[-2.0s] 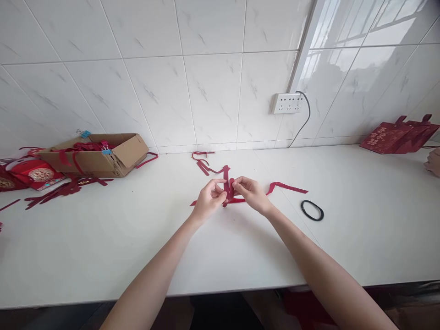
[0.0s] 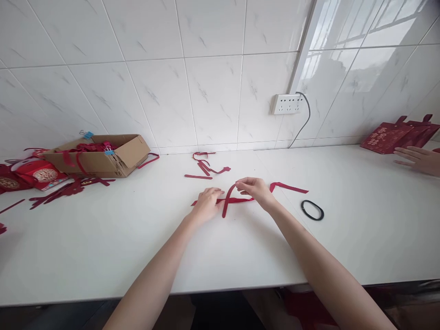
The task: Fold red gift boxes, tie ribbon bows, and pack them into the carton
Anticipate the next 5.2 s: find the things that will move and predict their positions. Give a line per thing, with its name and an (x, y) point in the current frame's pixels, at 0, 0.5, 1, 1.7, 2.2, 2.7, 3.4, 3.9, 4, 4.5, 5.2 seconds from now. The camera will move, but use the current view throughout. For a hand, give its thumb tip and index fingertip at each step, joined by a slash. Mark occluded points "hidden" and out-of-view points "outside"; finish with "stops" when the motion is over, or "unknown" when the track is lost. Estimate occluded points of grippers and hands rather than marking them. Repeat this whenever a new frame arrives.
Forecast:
short red strip: (228, 199) (234, 186) (234, 185) (234, 185) (234, 184) (234, 187) (234, 187) (231, 182) (231, 182) hidden hidden
long red satin ribbon: (242, 200) (241, 200) (224, 193) (229, 201) (221, 194) (222, 184) (254, 190) (251, 185) (251, 185) (245, 172) (245, 172)
red gift box with bow: hidden hidden hidden outside outside outside (141, 174) (142, 170) (137, 169) (235, 167) (220, 206)
left hand: (224, 201)/(224, 193) (225, 203)/(224, 206) (220, 184)/(224, 198) (227, 200)/(218, 210) (199, 173)/(195, 185) (163, 168)/(167, 170) (158, 178)/(138, 176) (159, 175)/(133, 176) (158, 174)/(133, 175) (224, 190)/(204, 173) (207, 179)/(218, 183)
right hand: (235, 184)/(235, 186) (237, 186)/(237, 186) (226, 194)/(233, 202) (226, 198)/(236, 206) (226, 203)/(235, 206) (231, 189)/(235, 195) (231, 203)/(230, 195) (226, 200)/(226, 191) (225, 198)/(225, 191) (234, 182)/(235, 169) (231, 196)/(223, 188)

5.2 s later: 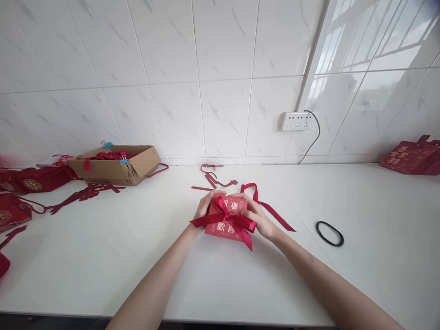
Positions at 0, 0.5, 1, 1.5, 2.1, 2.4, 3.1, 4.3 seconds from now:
red gift box with bow: (228, 218) (238, 208) (239, 207) (239, 209) (241, 208) (243, 206) (244, 200) (241, 200)
left hand: (213, 191)/(225, 196) (222, 194)/(218, 190) (228, 202)/(221, 187) (232, 212)/(222, 181) (223, 194)/(217, 198) (221, 195)/(216, 201) (223, 194)/(217, 200) (222, 192)/(219, 196)
right hand: (237, 211)/(230, 201) (245, 198)/(239, 188) (257, 195)/(243, 205) (251, 191)/(250, 199) (250, 191)/(244, 196) (253, 188)/(253, 197) (258, 186)/(258, 196) (255, 192)/(255, 201)

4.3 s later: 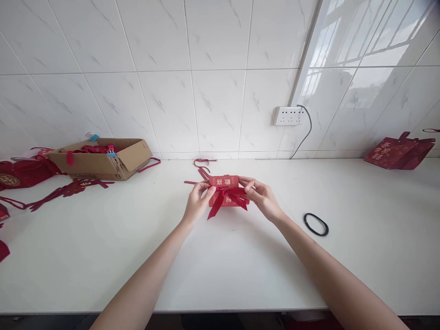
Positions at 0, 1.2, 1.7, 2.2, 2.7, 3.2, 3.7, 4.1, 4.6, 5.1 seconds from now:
left hand: (214, 186)/(211, 190) (215, 189)/(211, 197) (219, 194)/(212, 192) (224, 195)/(212, 183) (225, 198)/(213, 183) stops
right hand: (246, 186)/(247, 195) (245, 180)/(244, 190) (247, 180)/(249, 190) (249, 177)/(244, 188) (210, 228)/(219, 240) (209, 217)/(215, 233) (206, 225)/(218, 242) (206, 231)/(215, 248) (223, 213)/(236, 228) (238, 191)/(237, 194)

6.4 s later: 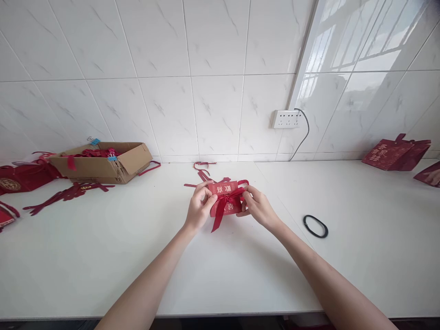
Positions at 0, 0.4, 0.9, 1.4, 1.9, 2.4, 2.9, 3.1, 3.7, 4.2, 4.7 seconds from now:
left hand: (216, 194)/(211, 202) (217, 195)/(212, 202) (216, 193)/(211, 197) (214, 191)/(209, 191) (211, 192)/(205, 193) (217, 196)/(213, 192) (220, 195)/(213, 187) (223, 197)/(209, 180) (222, 195)/(212, 182) (222, 193)/(210, 184) (223, 195)/(210, 184)
right hand: (241, 193)/(241, 197) (237, 190)/(241, 201) (239, 191)/(244, 195) (239, 191)/(244, 195) (239, 193)/(245, 196) (241, 191)/(247, 194) (241, 189)/(246, 194) (241, 188)/(246, 194) (238, 190)/(239, 195) (235, 203)/(239, 207) (234, 212)/(242, 215)

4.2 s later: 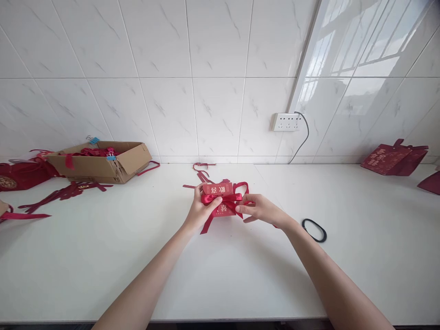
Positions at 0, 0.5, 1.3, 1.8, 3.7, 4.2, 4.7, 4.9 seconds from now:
red gift box with bow: (219, 199) (220, 198) (223, 200) (224, 201) (370, 252) stops
red gift box with bow and pink tag: hidden hidden hidden hidden outside outside outside (432, 179)
right hand: (234, 205)/(238, 210) (233, 215)/(241, 218) (234, 196)/(233, 203) (236, 194)/(234, 201) (408, 292)/(415, 264) unknown

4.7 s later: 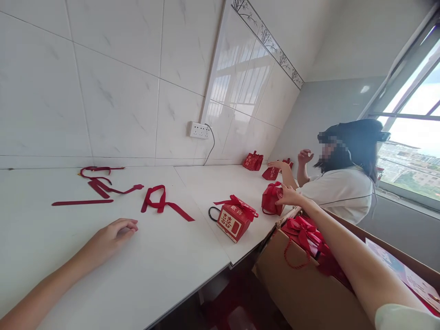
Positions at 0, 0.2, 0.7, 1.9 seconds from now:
red gift box with bow and pink tag: (273, 199) (259, 174) (225, 194) (276, 205)
right hand: (275, 198)/(277, 184) (260, 187)/(266, 161) (238, 205)/(228, 174) (270, 194)/(277, 188)

